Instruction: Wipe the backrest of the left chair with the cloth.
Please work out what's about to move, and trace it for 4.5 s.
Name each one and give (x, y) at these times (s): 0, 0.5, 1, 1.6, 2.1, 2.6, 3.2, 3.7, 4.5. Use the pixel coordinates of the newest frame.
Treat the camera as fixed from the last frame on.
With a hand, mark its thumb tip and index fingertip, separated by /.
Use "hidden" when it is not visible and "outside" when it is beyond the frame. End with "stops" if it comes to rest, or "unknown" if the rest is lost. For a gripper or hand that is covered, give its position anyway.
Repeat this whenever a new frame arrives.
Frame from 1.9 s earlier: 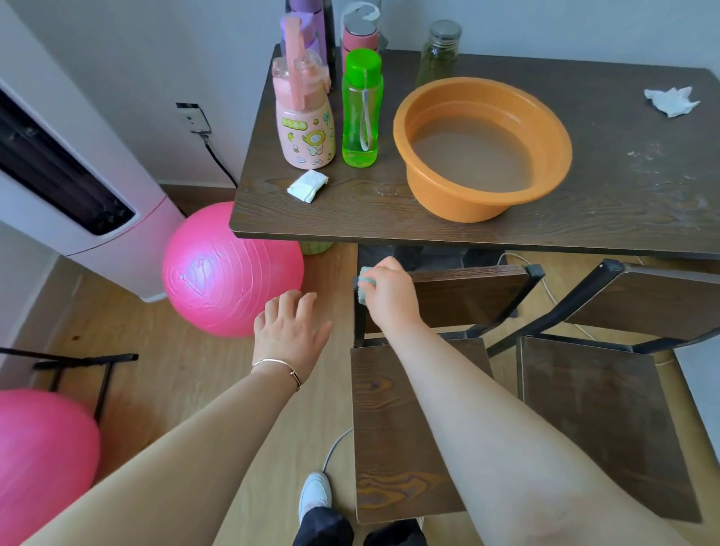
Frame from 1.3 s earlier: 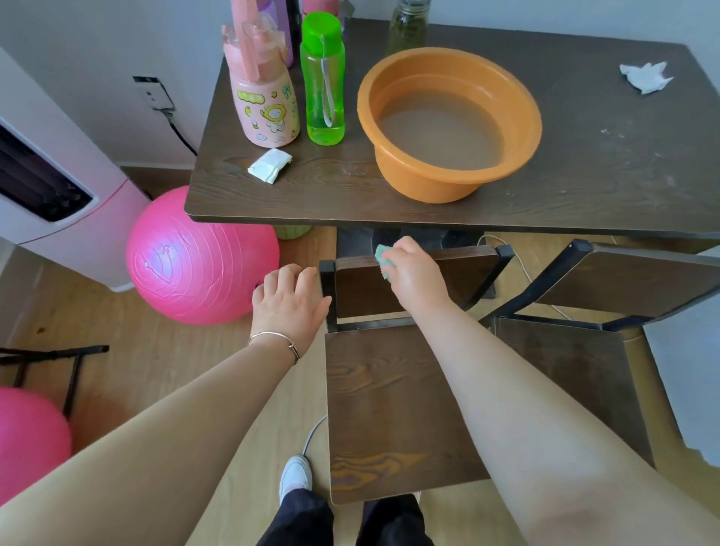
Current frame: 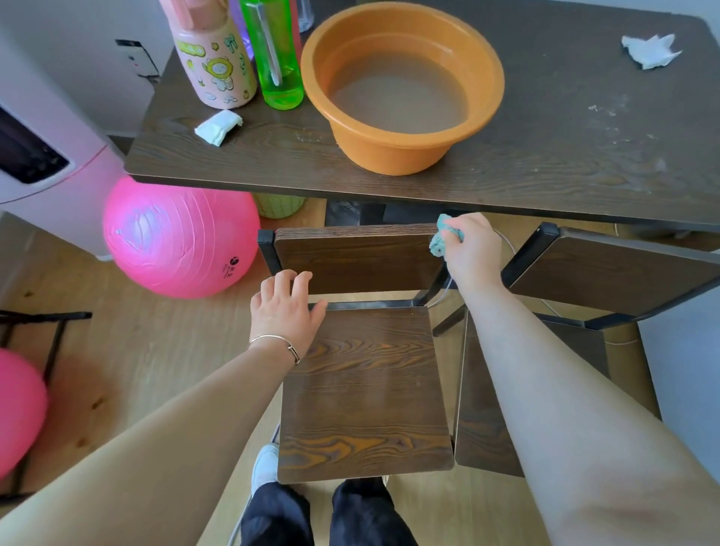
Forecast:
light blue cloth: (443, 235) (299, 238) (336, 237) (450, 240) (452, 244) (430, 283) (389, 338) (385, 324) (392, 308)
left hand: (322, 299)/(305, 274) (243, 301)/(229, 276) (254, 296)/(243, 271) (333, 326)/(320, 307) (366, 308)/(353, 290) (366, 313)/(353, 295) (337, 340)/(326, 323) (342, 329)/(331, 313) (353, 323)/(341, 308)
right hand: (447, 230)/(453, 219) (298, 234)/(305, 221) (334, 238)/(340, 222) (450, 240)/(461, 232) (449, 247)/(457, 243) (429, 286)/(434, 283) (387, 344)/(392, 328) (387, 330)/(385, 312) (395, 310)/(393, 298)

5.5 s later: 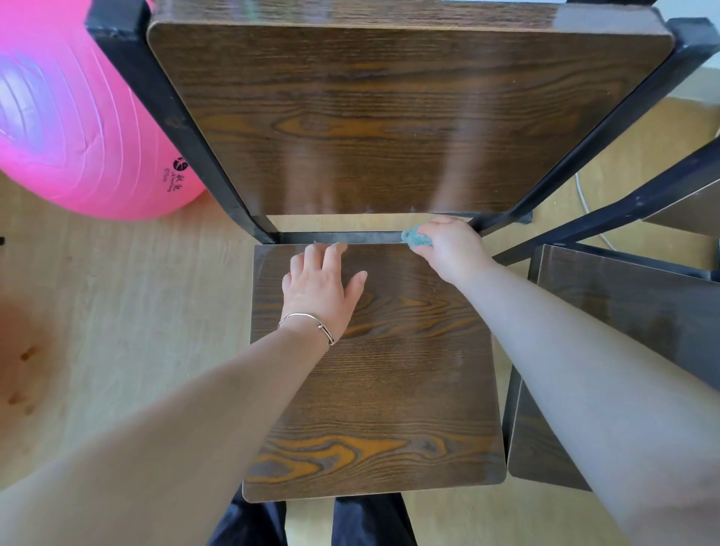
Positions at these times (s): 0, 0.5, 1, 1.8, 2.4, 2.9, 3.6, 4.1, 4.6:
light blue cloth: (416, 238) (309, 240) (288, 242) (410, 238) (357, 240) (279, 238) (278, 326) (257, 262) (266, 347)
left hand: (358, 268)/(338, 240) (287, 281)/(268, 255) (260, 283)/(240, 257) (346, 274)/(326, 244) (298, 276)/(279, 252) (276, 276)/(256, 251) (227, 332)/(213, 299) (200, 340)/(188, 303) (208, 353)/(192, 318)
right hand: (415, 243)/(420, 230) (310, 244)/(308, 227) (291, 241)/(289, 233) (417, 240)/(415, 228) (360, 243)/(361, 230) (277, 237)/(277, 234) (289, 343)/(282, 333) (263, 269)/(264, 250) (275, 359)/(269, 352)

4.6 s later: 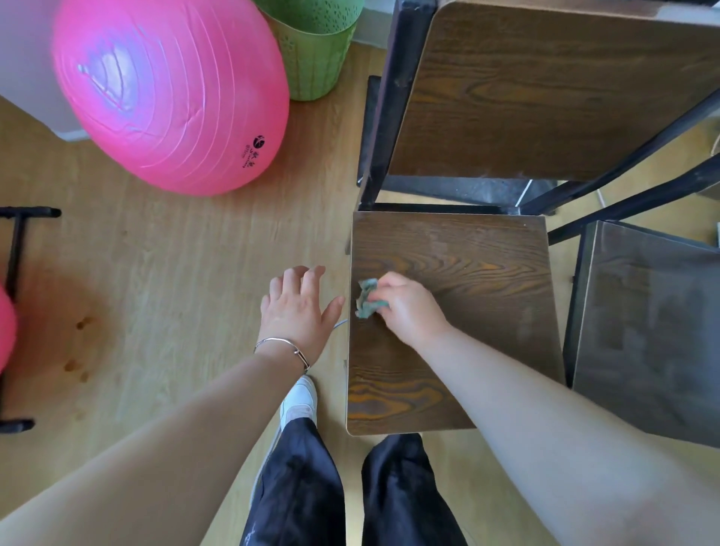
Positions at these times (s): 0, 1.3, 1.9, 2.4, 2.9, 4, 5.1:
light blue cloth: (368, 298) (512, 214) (514, 209) (501, 212) (494, 211) (458, 242) (350, 220)
left hand: (337, 294)/(316, 266) (441, 277)/(417, 251) (465, 261)/(444, 235) (477, 233)/(456, 209) (453, 235)/(432, 210) (391, 268)/(369, 244) (332, 272)/(311, 247)
right hand: (377, 309)/(370, 303) (520, 224)/(515, 213) (522, 229)/(522, 202) (521, 218)/(511, 204) (508, 214)/(500, 202) (462, 251)/(459, 242) (353, 223)/(359, 210)

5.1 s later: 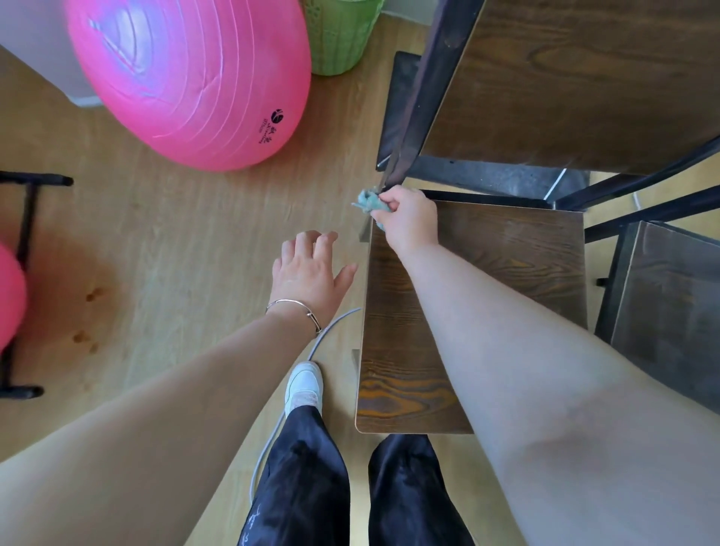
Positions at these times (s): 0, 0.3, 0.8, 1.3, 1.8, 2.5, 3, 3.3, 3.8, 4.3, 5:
light blue cloth: (371, 205) (375, 298) (495, 218) (407, 316) (535, 220) (478, 330) (551, 298) (499, 387) (555, 223) (526, 380) (508, 228)
left hand: (350, 260)/(328, 232) (350, 284)/(330, 255) (391, 301)/(372, 272) (399, 292)/(379, 262) (427, 272)/(407, 245) (448, 296)/(426, 266) (459, 334)/(439, 304) (449, 348)/(428, 317) (489, 306)/(470, 275) (480, 309)/(461, 280) (478, 271)/(458, 243)
right hand: (375, 209)/(381, 195) (377, 305)/(377, 296) (495, 216)/(497, 210) (418, 319)/(413, 309) (539, 219)/(541, 212) (487, 338)/(498, 342) (554, 302)/(560, 305) (506, 396)/(506, 393) (565, 224)/(561, 223) (536, 381)/(534, 380) (515, 228)/(515, 224)

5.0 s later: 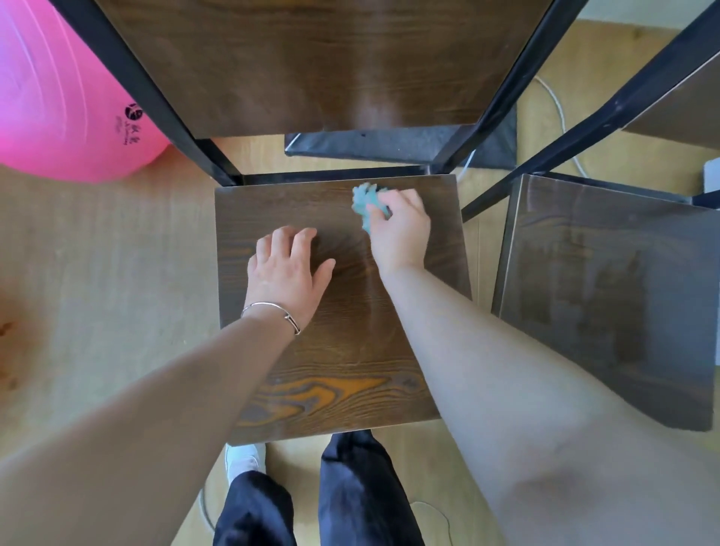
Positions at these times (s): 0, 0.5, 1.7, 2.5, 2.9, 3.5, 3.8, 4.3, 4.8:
light blue cloth: (368, 204) (348, 350) (454, 387) (376, 345) (254, 395) (222, 275) (224, 416) (337, 266) (282, 400)
left hand: (327, 257)/(308, 229) (291, 317)/(274, 286) (251, 379)/(240, 339) (205, 373)/(193, 334) (184, 393)/(172, 355) (171, 374)/(158, 342) (170, 394)/(157, 361) (217, 366)/(202, 334) (263, 354)/(247, 324)
right hand: (374, 203)/(376, 197) (357, 353)/(354, 341) (455, 395)/(457, 393) (384, 349)/(387, 345) (263, 405)/(260, 395) (229, 276)/(230, 276) (236, 419)/(229, 413) (343, 265)/(344, 263) (294, 403)/(287, 392)

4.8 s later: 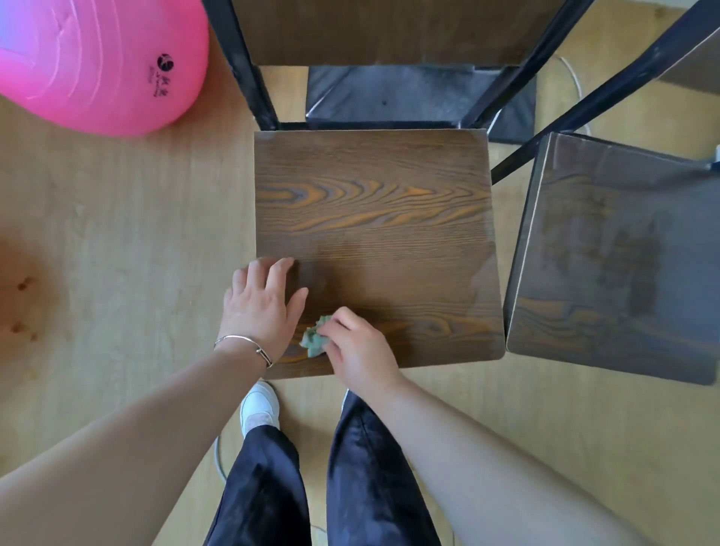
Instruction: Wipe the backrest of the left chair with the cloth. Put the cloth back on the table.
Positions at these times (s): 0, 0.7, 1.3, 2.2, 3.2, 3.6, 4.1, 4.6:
light blue cloth: (316, 337) (381, 312) (388, 220) (394, 344) (251, 377) (272, 441) hidden hidden
left hand: (302, 289)/(285, 263) (389, 242)/(374, 212) (289, 273)/(271, 250) (220, 341)/(207, 312) (195, 357)/(183, 326) (115, 399)/(103, 350) unknown
right hand: (328, 339)/(321, 330) (394, 322)/(390, 313) (396, 223)/(396, 218) (403, 357)/(403, 347) (268, 380)/(256, 374) (290, 440)/(277, 441) unknown

